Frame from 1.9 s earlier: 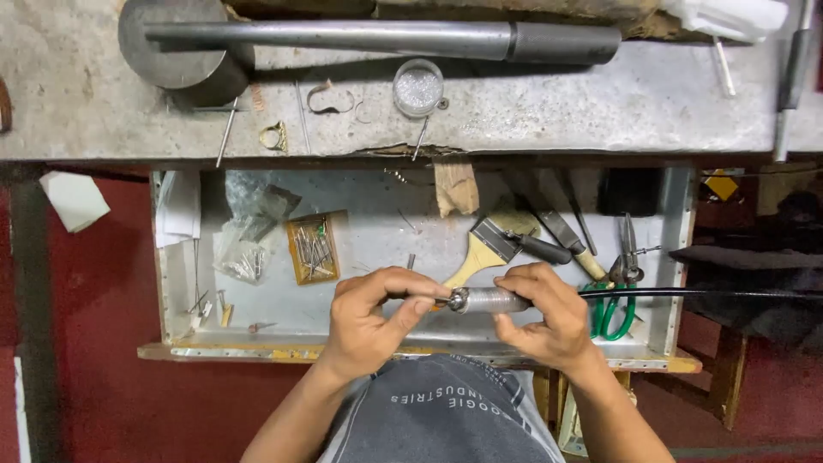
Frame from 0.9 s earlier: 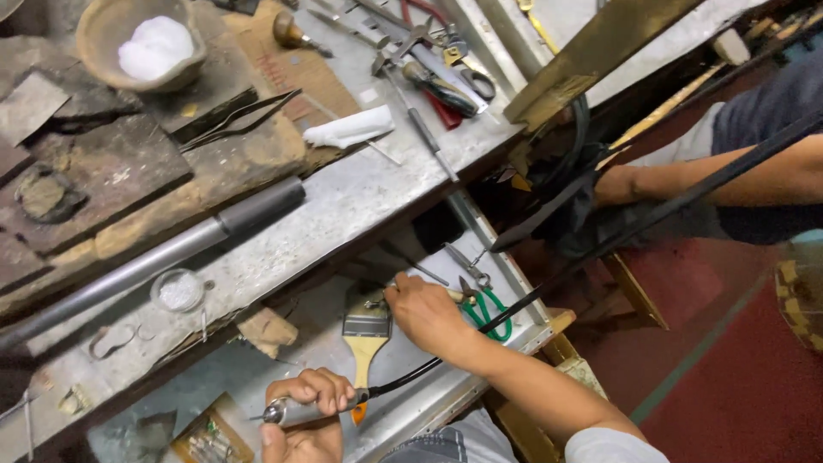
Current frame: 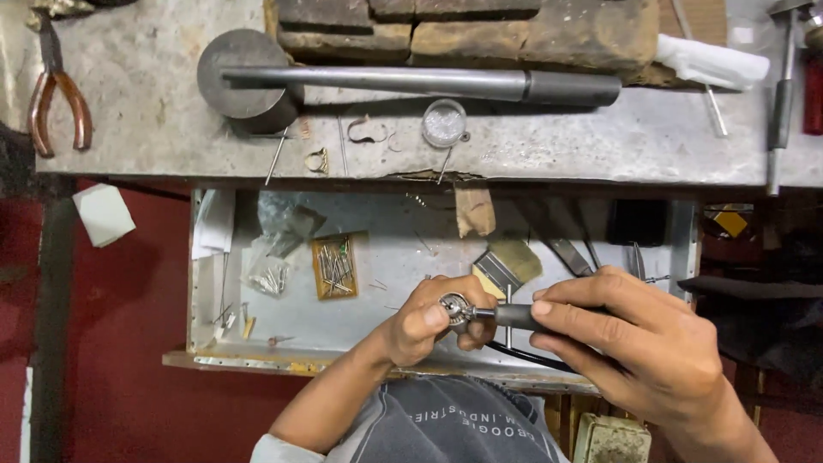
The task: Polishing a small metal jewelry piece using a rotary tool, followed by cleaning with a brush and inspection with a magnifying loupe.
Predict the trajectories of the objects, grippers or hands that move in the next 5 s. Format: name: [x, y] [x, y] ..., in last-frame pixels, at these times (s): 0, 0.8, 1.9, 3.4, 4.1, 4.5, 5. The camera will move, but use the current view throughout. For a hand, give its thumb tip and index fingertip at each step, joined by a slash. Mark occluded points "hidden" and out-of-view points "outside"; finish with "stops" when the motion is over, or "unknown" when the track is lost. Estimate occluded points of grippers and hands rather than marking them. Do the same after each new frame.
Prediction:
silver rotary tool handpiece: [459, 313] [463, 333] [478, 360] [590, 317] [575, 318] [579, 298] [552, 282]
black-handled chuck key: [525, 316] [543, 346] [540, 373] [701, 152] [701, 152] [701, 152] hidden
gold lettered ring: [316, 161] [316, 161] [316, 161] [318, 162] [331, 171] [437, 226] [445, 217]
left hand: [451, 311]/[476, 329] [461, 329]/[479, 359] [502, 382]/[490, 378] [313, 175]/[306, 137] [329, 184]/[321, 149] [450, 248]/[442, 209] [460, 238]/[445, 199]
right hand: [533, 340]/[536, 305] [553, 381]/[561, 338] [530, 373]/[552, 346] [567, 312]/[564, 280] [551, 306]/[540, 277] [553, 293]/[544, 260] [517, 270]/[518, 250]

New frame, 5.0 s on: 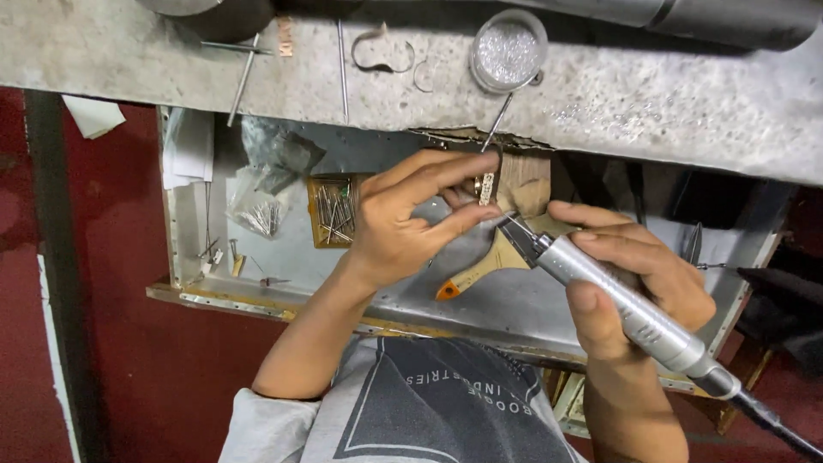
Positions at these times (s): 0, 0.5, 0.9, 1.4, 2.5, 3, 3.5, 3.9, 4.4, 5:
silver rotary tool handpiece: [624, 306] [608, 285] [605, 284] [603, 288] [583, 307] [584, 322] [583, 320] [581, 320] [580, 316] [620, 303]
gold lettered ring: [485, 188] [489, 194] [488, 195] [488, 198] [488, 201] [487, 202] [487, 204] [487, 205] [489, 203] [477, 206]
left hand: [499, 213]/[489, 161] [498, 205]/[493, 170] [493, 205]/[492, 175] [493, 204]/[494, 179] [494, 204]/[497, 179] [493, 207]/[497, 179] [491, 210]/[497, 184] [493, 210]/[496, 185] [491, 206]/[495, 182] [492, 229]/[480, 173]
right hand: [577, 281]/[578, 246] [560, 264]/[574, 240] [557, 260]/[574, 238] [550, 265]/[570, 243] [530, 286]/[569, 249] [535, 305]/[549, 243] [527, 304]/[552, 245] [528, 305]/[551, 245] [529, 297]/[557, 246] [578, 287]/[587, 257]

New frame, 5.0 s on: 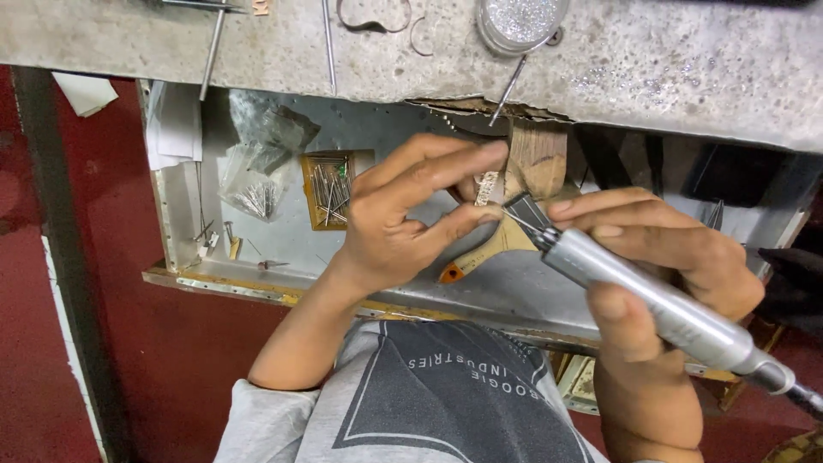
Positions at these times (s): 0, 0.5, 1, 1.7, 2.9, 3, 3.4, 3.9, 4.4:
silver rotary tool handpiece: [647, 297] [635, 298] [601, 296] [627, 282] [623, 272] [621, 274] [603, 290] [598, 290] [594, 295]
gold lettered ring: [486, 188] [455, 198] [488, 226] [489, 165] [501, 169] stops
left hand: [502, 213]/[489, 151] [481, 213]/[453, 194] [491, 255]/[489, 216] [501, 192]/[489, 136] [509, 181]/[506, 148] [509, 183]/[505, 149] [506, 179]/[507, 155] stops
right hand: [599, 279]/[608, 245] [592, 297]/[613, 232] [561, 297]/[582, 228] [581, 264]/[598, 232] [573, 253]/[595, 219] [570, 258]/[586, 224] [554, 272]/[588, 231] [551, 267]/[587, 229] [543, 275]/[575, 229]

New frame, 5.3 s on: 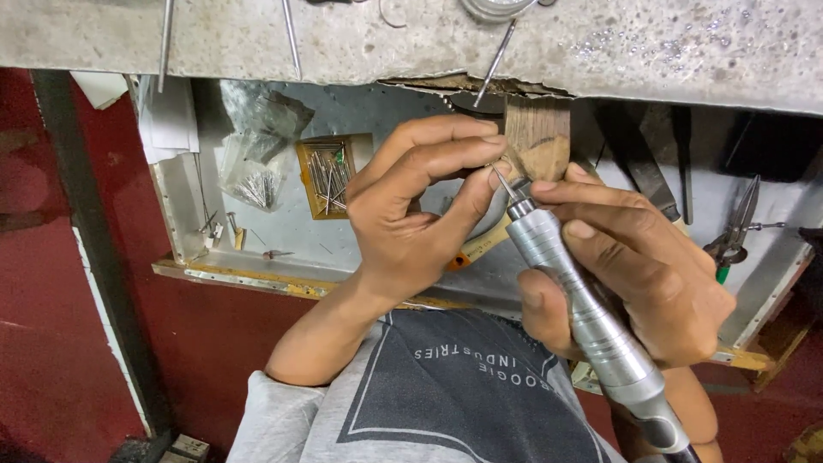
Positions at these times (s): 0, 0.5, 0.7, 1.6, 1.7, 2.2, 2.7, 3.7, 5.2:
silver rotary tool handpiece: [583, 304] [582, 304] [582, 305] [583, 305] [581, 305] [581, 307] [603, 319] [705, 160] [705, 160]
gold lettered ring: [491, 163] [491, 164] [491, 164] [492, 165] [493, 164] [492, 164] [483, 180] [450, 272] [371, 234]
paintbrush with orange-tipped wooden handle: [498, 231] [498, 231] [498, 231] [498, 231] [498, 231] [498, 231] [498, 231] [525, 208] [592, 242]
left hand: [489, 169]/[494, 146] [491, 169]/[496, 146] [491, 169]/[496, 146] [493, 170]/[498, 147] [491, 169]/[496, 147] [493, 169]/[499, 147] [481, 184]/[490, 157] [456, 275]/[443, 231] [361, 228]/[376, 219]
right hand: [527, 279]/[571, 233] [529, 278]/[570, 234] [526, 281]/[571, 238] [526, 280]/[569, 231] [525, 280]/[560, 233] [525, 279]/[568, 235] [547, 298]/[580, 244] [523, 226]/[528, 176] [629, 284]/[595, 228]

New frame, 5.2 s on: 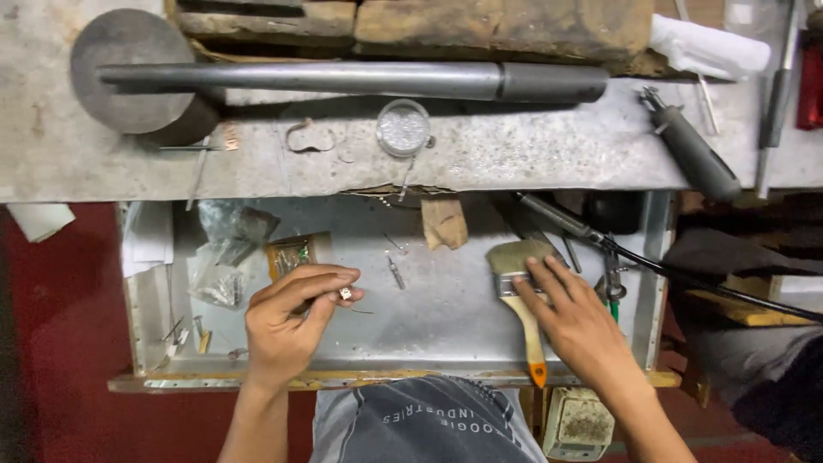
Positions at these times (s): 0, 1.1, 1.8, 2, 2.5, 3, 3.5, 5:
gold lettered ring: [346, 295] [366, 282] [355, 275] [383, 253] [414, 233] [414, 238] [418, 240] [413, 228]
thin metal tweezers: hidden hidden hidden hidden [627, 167] [642, 174] [589, 175] [590, 148]
left hand: [338, 291]/[349, 282] [380, 293]/[366, 262] [370, 288]/[354, 252] [394, 267]/[381, 232] [425, 247]/[406, 221] [423, 256]/[402, 223] [426, 257]/[408, 224] [426, 244]/[405, 210]
right hand: [555, 323]/[517, 280] outside unknown

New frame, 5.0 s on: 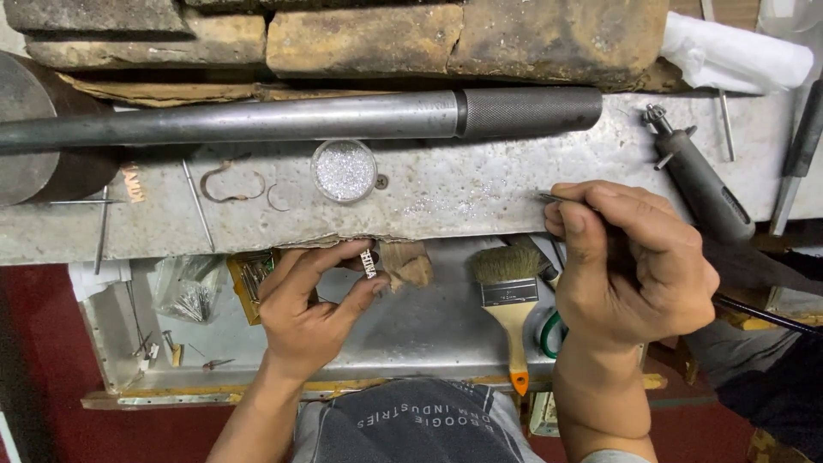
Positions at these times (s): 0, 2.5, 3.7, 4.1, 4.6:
gold lettered ring: [368, 264] hidden [367, 293] [371, 291] [368, 285]
thin metal tweezers: [561, 198] [508, 202] [488, 219] [519, 201] [568, 174]
left hand: [383, 280]/[356, 245] [557, 333]/[560, 222] [377, 308]/[367, 270] [380, 304]/[370, 268] [383, 302]/[369, 260]
right hand: [580, 201]/[601, 198] [530, 194]/[551, 196] [505, 221]/[500, 248] [470, 216]/[480, 231] [597, 175]/[622, 177]

